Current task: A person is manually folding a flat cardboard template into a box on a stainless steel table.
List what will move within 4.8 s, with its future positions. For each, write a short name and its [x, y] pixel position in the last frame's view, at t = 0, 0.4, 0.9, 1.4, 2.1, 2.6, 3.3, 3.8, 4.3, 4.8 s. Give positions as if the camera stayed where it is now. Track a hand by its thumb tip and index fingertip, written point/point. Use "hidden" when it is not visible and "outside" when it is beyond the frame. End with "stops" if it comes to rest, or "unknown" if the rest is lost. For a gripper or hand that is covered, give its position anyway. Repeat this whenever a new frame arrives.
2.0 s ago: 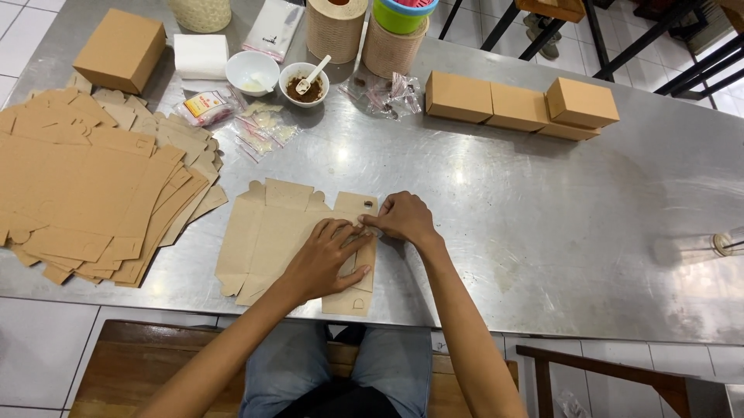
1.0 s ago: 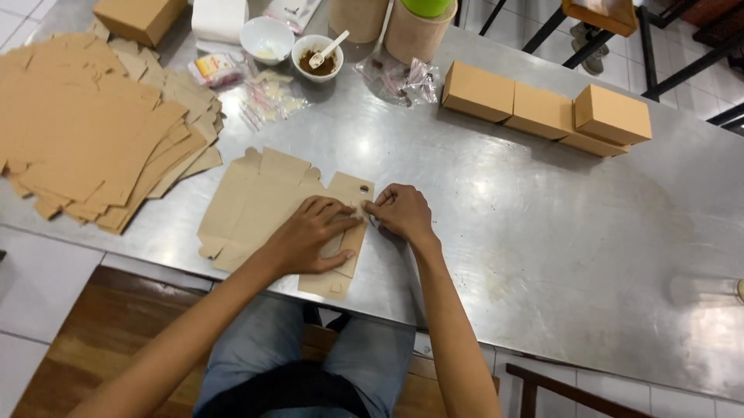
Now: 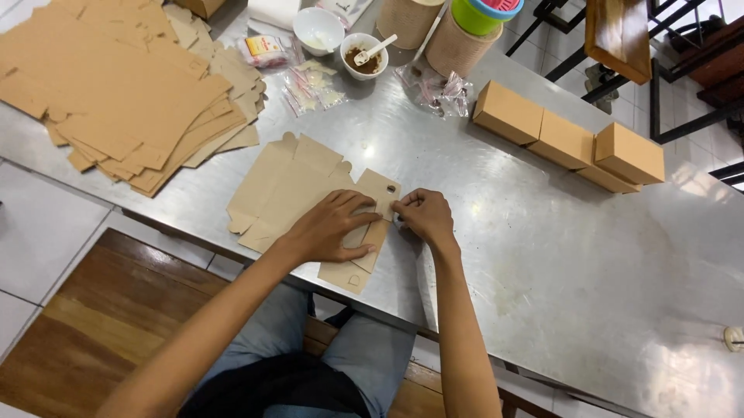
flat brown cardboard box template: [313, 211] [313, 211] [318, 208] [343, 215] [343, 211] [344, 212] [342, 211] stops
left hand: [375, 249]/[380, 219] [375, 246]/[380, 217] [394, 277]/[388, 232] [394, 314]/[415, 273] [416, 322]/[413, 271] [398, 273]/[388, 239] [402, 253]/[408, 228] [389, 253]/[394, 237] [407, 272]/[404, 233] [407, 273]/[404, 234]
right hand: [391, 206]/[400, 208] [389, 206]/[400, 207] [398, 217]/[407, 209] [437, 221]/[439, 200] [424, 207]/[423, 202] [406, 235]/[402, 230] [416, 224]/[415, 215] [404, 241]/[404, 224] [419, 225]/[420, 222] [417, 231]/[419, 229]

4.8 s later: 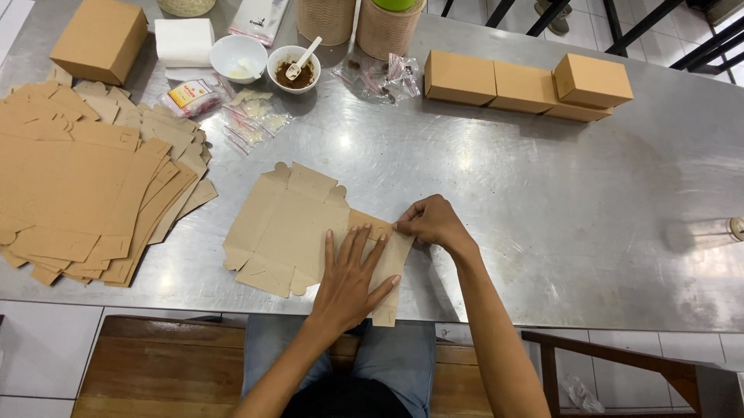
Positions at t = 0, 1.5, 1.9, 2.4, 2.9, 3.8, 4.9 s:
left hand: [400, 278]/[386, 238] [400, 276]/[383, 239] [413, 280]/[381, 239] stops
right hand: [399, 230]/[401, 227] [362, 208]/[367, 208] [395, 233]/[397, 234] [387, 226]/[393, 226] [372, 217]/[378, 217] stops

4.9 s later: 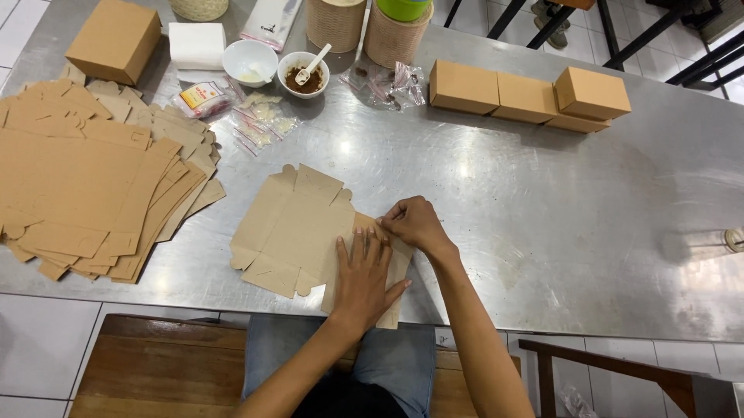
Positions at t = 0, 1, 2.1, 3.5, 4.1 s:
flat brown cardboard box template: [321, 239] [320, 239] [313, 236] [329, 253] [331, 260]
left hand: [413, 281]/[386, 243] [411, 280]/[387, 242] [316, 326]/[351, 247] [373, 279]/[371, 278] [379, 265]/[385, 250]
right hand: [381, 222]/[385, 223] [358, 216]/[374, 222] [358, 214]/[376, 225] [408, 286]/[408, 266] [408, 271]/[414, 248]

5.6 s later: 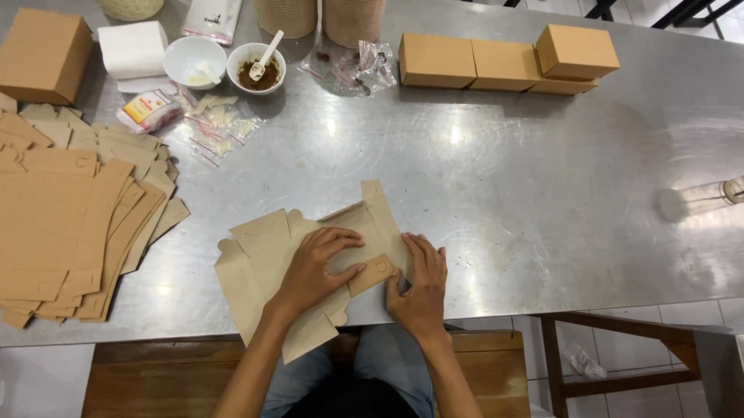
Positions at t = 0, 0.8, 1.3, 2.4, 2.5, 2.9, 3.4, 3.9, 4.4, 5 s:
left hand: [361, 266]/[366, 245] [360, 265]/[366, 246] [360, 266]/[366, 245] [360, 265]/[366, 245] [361, 266]/[367, 246] [364, 267]/[366, 247] [365, 267]/[365, 246] [365, 266]/[365, 246] [364, 266]/[366, 246] [336, 212]/[340, 196]
right hand: [398, 276]/[402, 236] [364, 290]/[396, 235] [362, 290]/[398, 235] [383, 285]/[400, 235] [379, 288]/[399, 235] [355, 290]/[399, 235] [368, 283]/[400, 236] [398, 268]/[403, 236] [364, 280]/[397, 236] [350, 286]/[381, 246]

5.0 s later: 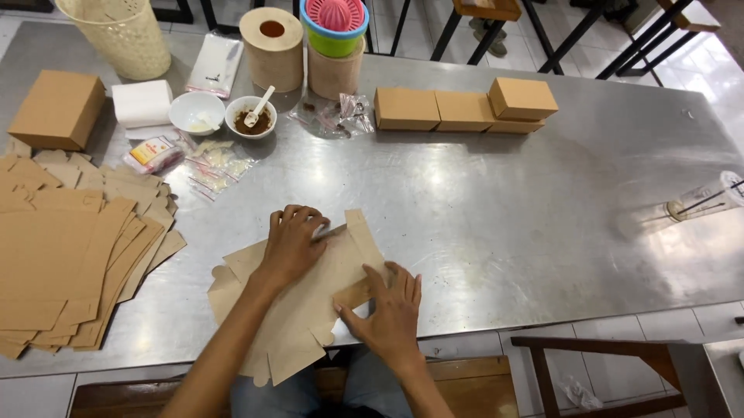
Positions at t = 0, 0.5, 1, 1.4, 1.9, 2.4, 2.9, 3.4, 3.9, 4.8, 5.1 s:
flat brown cardboard box template: [298, 291] [303, 239] [347, 243] [320, 276] stops
left hand: [324, 240]/[327, 226] [324, 195]/[329, 183] [326, 292]/[343, 295] [298, 337]/[313, 331] [361, 339]/[356, 281] [380, 332]/[367, 283] [389, 340]/[371, 288] stops
right hand: [337, 305]/[364, 268] [362, 256]/[364, 235] [422, 229]/[407, 222] [384, 269]/[379, 266] [377, 287]/[366, 277] [386, 288]/[382, 278] [378, 283]/[386, 280] [363, 267]/[380, 270] [359, 260]/[375, 265] [381, 286]/[397, 291] [387, 294]/[403, 298]

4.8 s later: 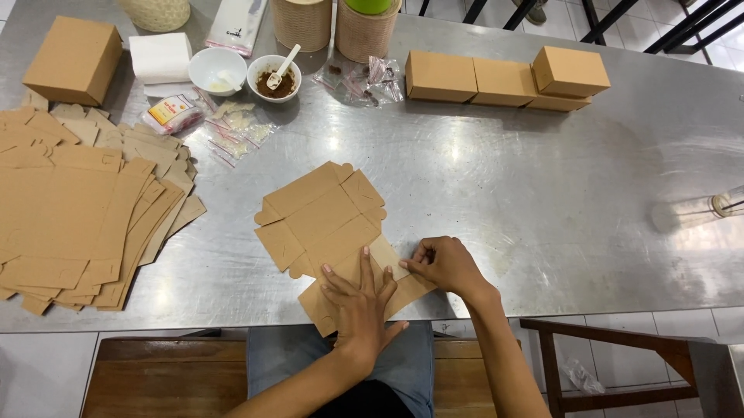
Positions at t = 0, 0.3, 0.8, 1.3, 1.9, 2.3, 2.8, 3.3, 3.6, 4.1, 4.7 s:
flat brown cardboard box template: [339, 247] [339, 248] [340, 246] [340, 246] [341, 248] [340, 247] [340, 247] [340, 247] [340, 247] [337, 255] [297, 259]
left hand: [411, 324]/[392, 267] [409, 323]/[392, 268] [408, 323]/[391, 267] [409, 324]/[391, 267] [409, 324]/[391, 267] [408, 325]/[391, 269] [408, 325]/[390, 268] [408, 323]/[389, 268] [405, 324]/[386, 267] [305, 360]/[287, 316] [276, 340]/[244, 321]
right hand: [401, 265]/[418, 270] [407, 273]/[424, 278] [393, 259]/[412, 264] [379, 238]/[399, 244] [397, 257]/[417, 269] [404, 265]/[420, 275] [389, 247]/[406, 258] [382, 236]/[399, 250] [387, 241]/[403, 255] [416, 282]/[409, 269] [352, 287]/[349, 272]

